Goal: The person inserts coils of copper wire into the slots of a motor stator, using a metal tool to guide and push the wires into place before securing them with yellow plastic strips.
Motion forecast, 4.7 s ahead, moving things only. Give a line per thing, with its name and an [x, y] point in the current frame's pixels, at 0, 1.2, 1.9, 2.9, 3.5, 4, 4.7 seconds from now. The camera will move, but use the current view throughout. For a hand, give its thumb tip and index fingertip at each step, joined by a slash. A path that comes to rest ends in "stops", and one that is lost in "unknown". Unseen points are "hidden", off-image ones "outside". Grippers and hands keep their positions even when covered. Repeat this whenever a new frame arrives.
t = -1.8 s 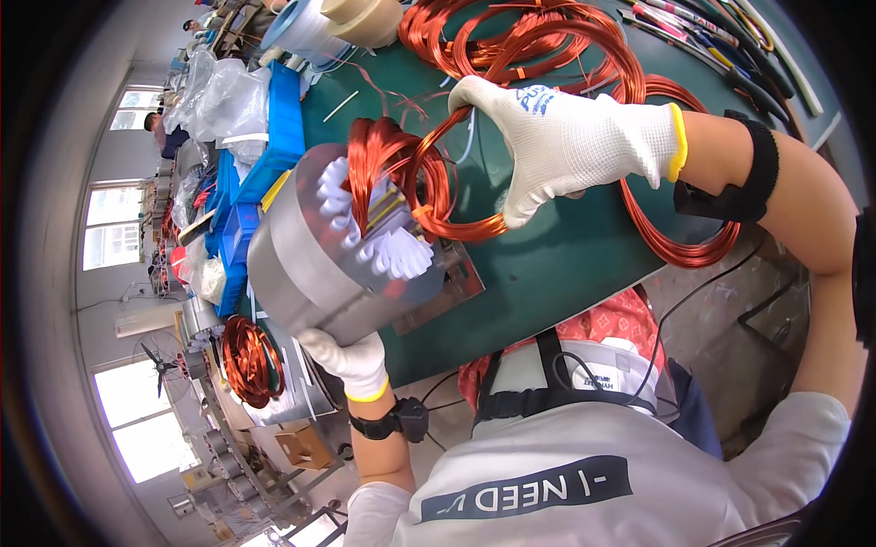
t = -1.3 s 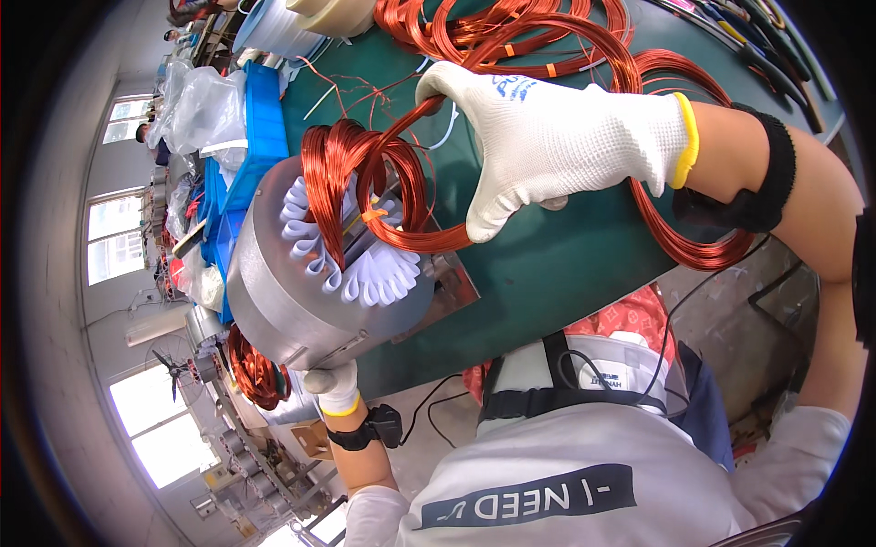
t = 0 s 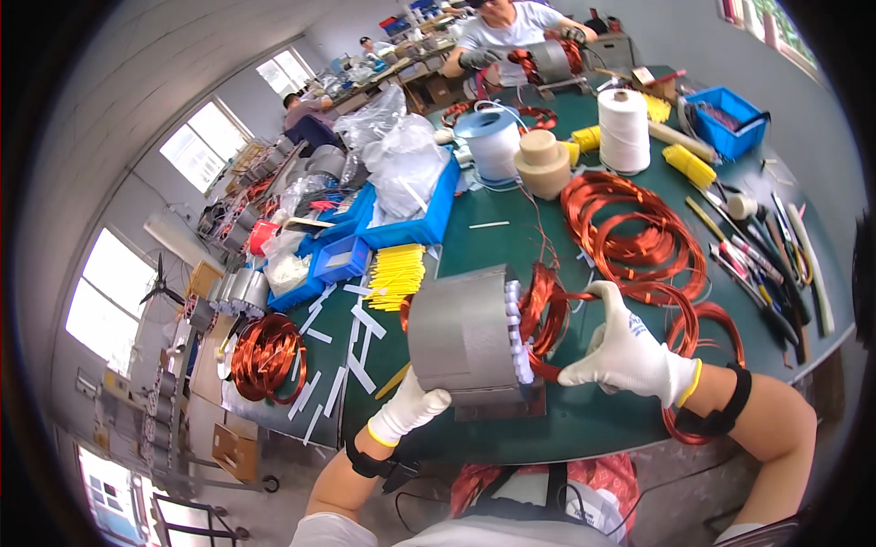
copper wire coil: [609, 335] [602, 326] [603, 333] [604, 337] [601, 333] [599, 338] [584, 331]
left hand: [444, 397]/[457, 341] [375, 418]/[401, 377] [384, 386]/[384, 365] [372, 404]/[395, 375] [385, 415]/[413, 374] [454, 427]/[497, 372] [466, 419]/[508, 367]
right hand: [569, 379]/[591, 296] [579, 368]/[592, 291] [582, 371]/[594, 294] [583, 379]/[598, 318] [571, 379]/[586, 308] [564, 379]/[585, 314] [556, 373]/[572, 307]

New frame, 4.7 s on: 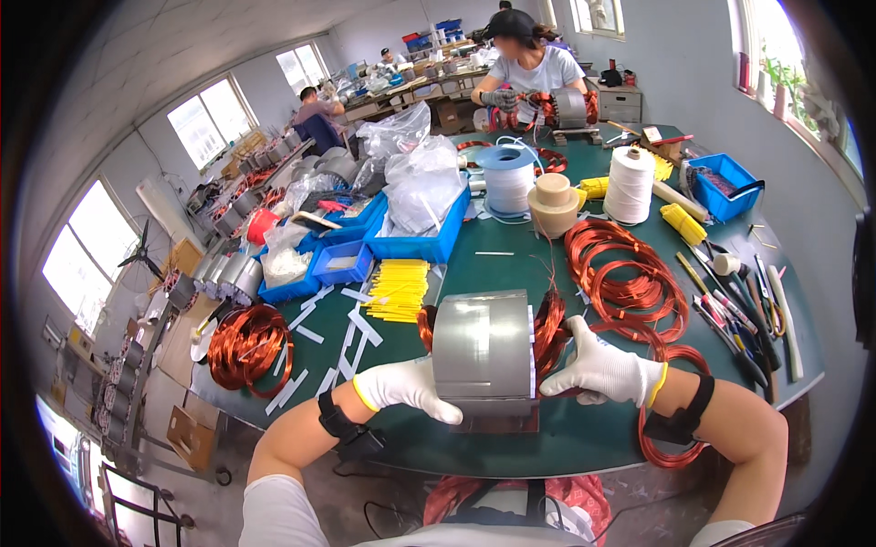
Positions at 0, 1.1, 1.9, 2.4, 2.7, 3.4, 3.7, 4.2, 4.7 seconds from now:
copper wire coil: [575, 358] [576, 370] [573, 381] [570, 391] stops
gray metal motor stator: [483, 350] [457, 340] [500, 344] [505, 344] [504, 342] [500, 334] stops
left hand: [461, 429]/[502, 385] [416, 383]/[418, 352] [533, 391]/[528, 367] [548, 397]/[532, 365] [544, 398]/[535, 367] [528, 394]/[529, 364] [534, 398]/[537, 367] [536, 404]/[542, 372] [527, 402]/[533, 371]
right hand: [548, 394]/[564, 337] [542, 379]/[541, 389] [578, 373]/[577, 362] [550, 360]/[547, 344] [543, 351]/[538, 332] [545, 341]/[556, 334] [548, 339]/[559, 333] [547, 342]/[560, 338] [548, 345]/[548, 336]

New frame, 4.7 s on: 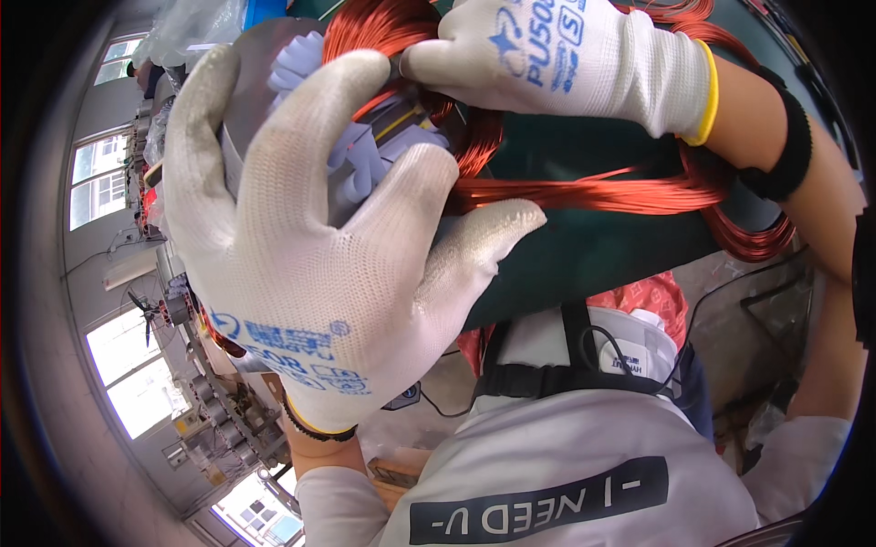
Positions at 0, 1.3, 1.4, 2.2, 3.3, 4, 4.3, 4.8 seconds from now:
copper wire coil: [547, 157] [556, 178] [547, 173] [538, 177] [553, 202] [543, 175] [529, 166] [527, 98]
gray metal motor stator: [315, 137] [311, 174] stops
left hand: [464, 218]/[419, 161] [392, 305]/[298, 243] [174, 424]/[133, 346] [268, 226]/[275, 201] [272, 231]/[275, 202] [283, 212]/[285, 182] [287, 228]/[287, 196] [302, 221]/[302, 187]
right hand: [457, 76]/[449, 60] [506, 57]/[407, 60] [517, 62]/[420, 65] [508, 77]/[443, 74] [522, 22]/[411, 39] [552, 66]/[465, 61] [520, 50]/[412, 63] [516, 224]/[487, 184]

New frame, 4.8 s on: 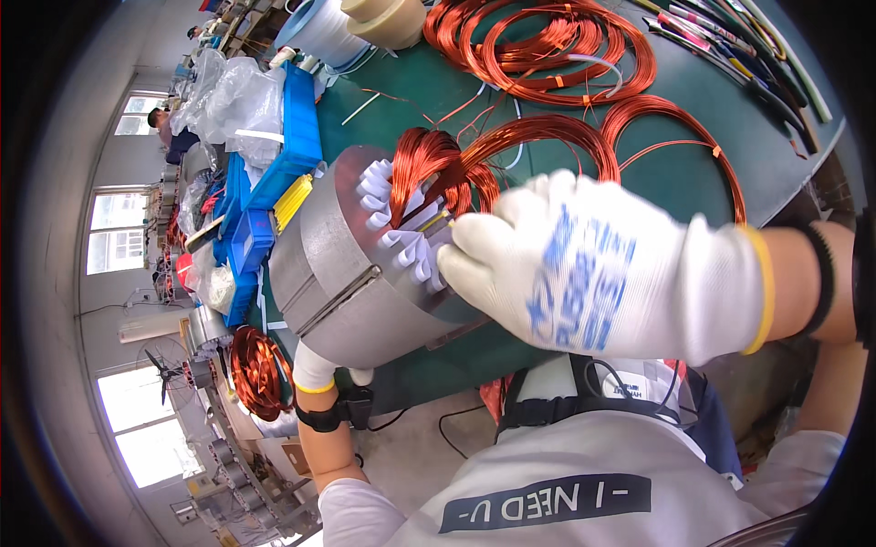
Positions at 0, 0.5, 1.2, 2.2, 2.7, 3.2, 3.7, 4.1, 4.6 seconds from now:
copper wire coil: [520, 191] [505, 194] [497, 211] [488, 204] [494, 204] [408, 262] [433, 267] [413, 259] [417, 251]
left hand: [347, 296]/[344, 268] [359, 272]/[358, 245] [332, 296]/[316, 269] [312, 287]/[298, 253] [336, 270]/[321, 224] [362, 263]/[360, 232] [369, 261]/[358, 229] [370, 260]/[355, 229] [378, 252]/[352, 214]
right hand: [517, 287]/[496, 262] [515, 265]/[501, 249] [457, 185]/[392, 119] [470, 167]/[443, 121] [467, 175]/[526, 117] [536, 165]/[542, 152] [560, 167]/[538, 150] [548, 128]/[506, 124] [567, 141]/[512, 124]

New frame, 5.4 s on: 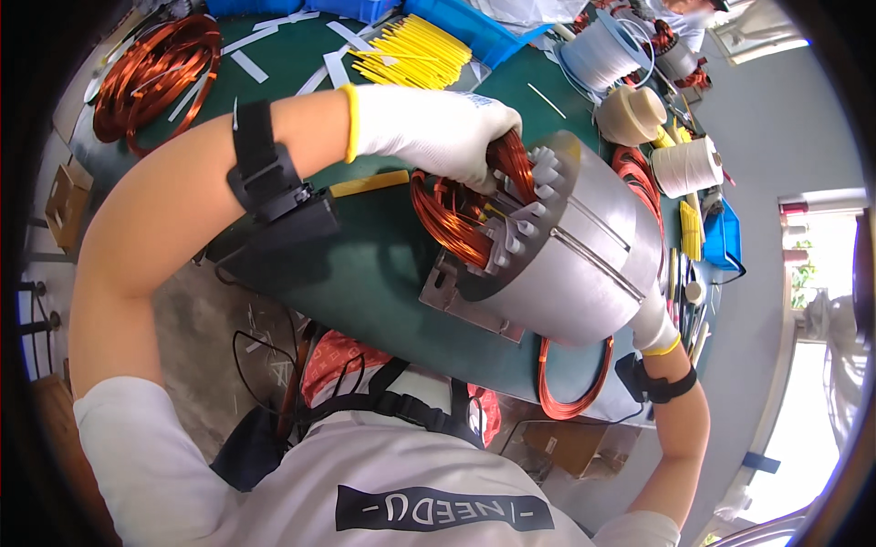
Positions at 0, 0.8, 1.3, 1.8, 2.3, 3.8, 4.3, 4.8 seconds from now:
copper wire coil: [454, 219] [430, 236] [422, 215] [504, 248] [542, 295] [565, 288] [493, 278] [497, 280]
left hand: [484, 189]/[500, 151] [478, 182]/[497, 153] [459, 184]/[476, 155] [468, 182]/[481, 151] [445, 192]/[466, 158] [382, 189]/[412, 172] [319, 150]/[350, 112] [327, 145]/[342, 99]
right hand: [587, 267]/[598, 224] [588, 298]/[573, 282] [570, 257]/[597, 245] [572, 260]/[577, 240] [564, 260]/[570, 237] [563, 308]/[577, 299] [529, 308]/[565, 294] [550, 295]/[573, 285]

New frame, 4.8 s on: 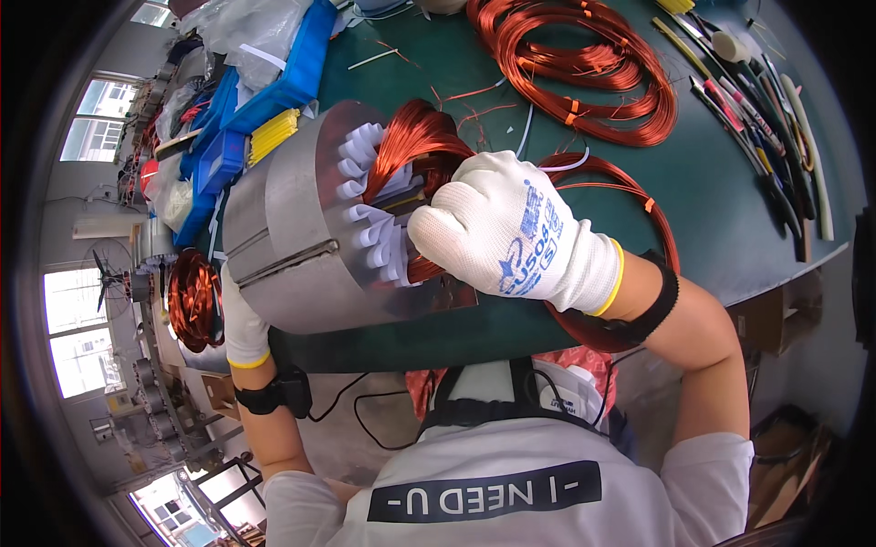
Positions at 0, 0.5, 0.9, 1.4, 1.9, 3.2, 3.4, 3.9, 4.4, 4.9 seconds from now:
copper wire coil: [435, 253] [445, 245] [468, 232] [344, 256] [350, 252] [441, 247] [440, 238] [444, 213] [457, 229] [479, 193]
left hand: [263, 275]/[251, 243] [284, 271]/[279, 243] [300, 253]/[304, 236] [313, 254]/[327, 243] [298, 251]/[330, 254] [345, 330]/[322, 251] [338, 324]/[322, 245] [258, 251]/[306, 264] [259, 245]/[312, 262] [302, 211]/[307, 184]
right hand: [439, 248]/[430, 226] [457, 260]/[427, 231] [485, 260]/[453, 239] [484, 252]/[505, 204] [495, 256]/[506, 205] [418, 316]/[463, 244] [425, 289]/[453, 243] [439, 266]/[469, 239] [474, 232]/[468, 223] [483, 185]/[510, 171]

